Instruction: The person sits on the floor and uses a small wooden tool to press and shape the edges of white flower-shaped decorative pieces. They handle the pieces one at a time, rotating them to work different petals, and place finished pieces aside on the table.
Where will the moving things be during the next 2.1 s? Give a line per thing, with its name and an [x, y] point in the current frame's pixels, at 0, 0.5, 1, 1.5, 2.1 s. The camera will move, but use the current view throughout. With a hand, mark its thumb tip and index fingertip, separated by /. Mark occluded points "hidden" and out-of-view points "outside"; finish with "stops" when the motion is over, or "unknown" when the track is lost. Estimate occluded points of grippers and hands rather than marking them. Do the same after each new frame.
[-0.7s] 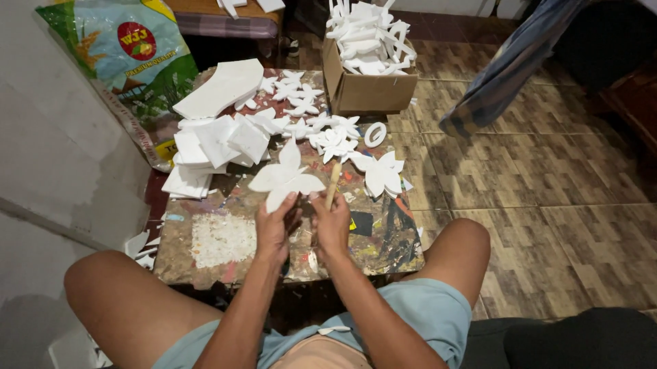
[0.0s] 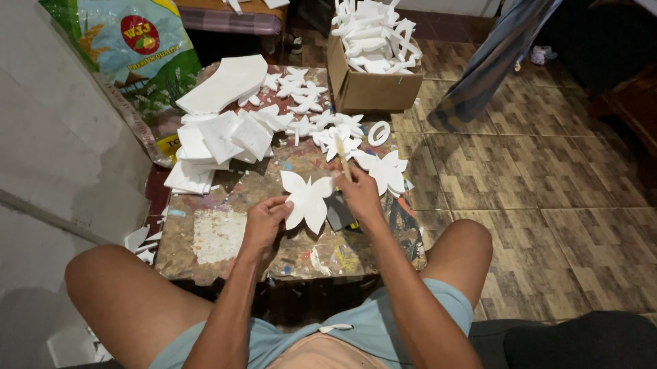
white foam butterfly cutout: [307, 200] [295, 194] stops
small wooden-handled tool: [345, 166] [320, 212] [304, 203] stops
right hand: [331, 179]/[333, 172] [321, 230]/[321, 218] [308, 229]/[308, 213] [306, 229]/[305, 211] [300, 228]/[301, 211]

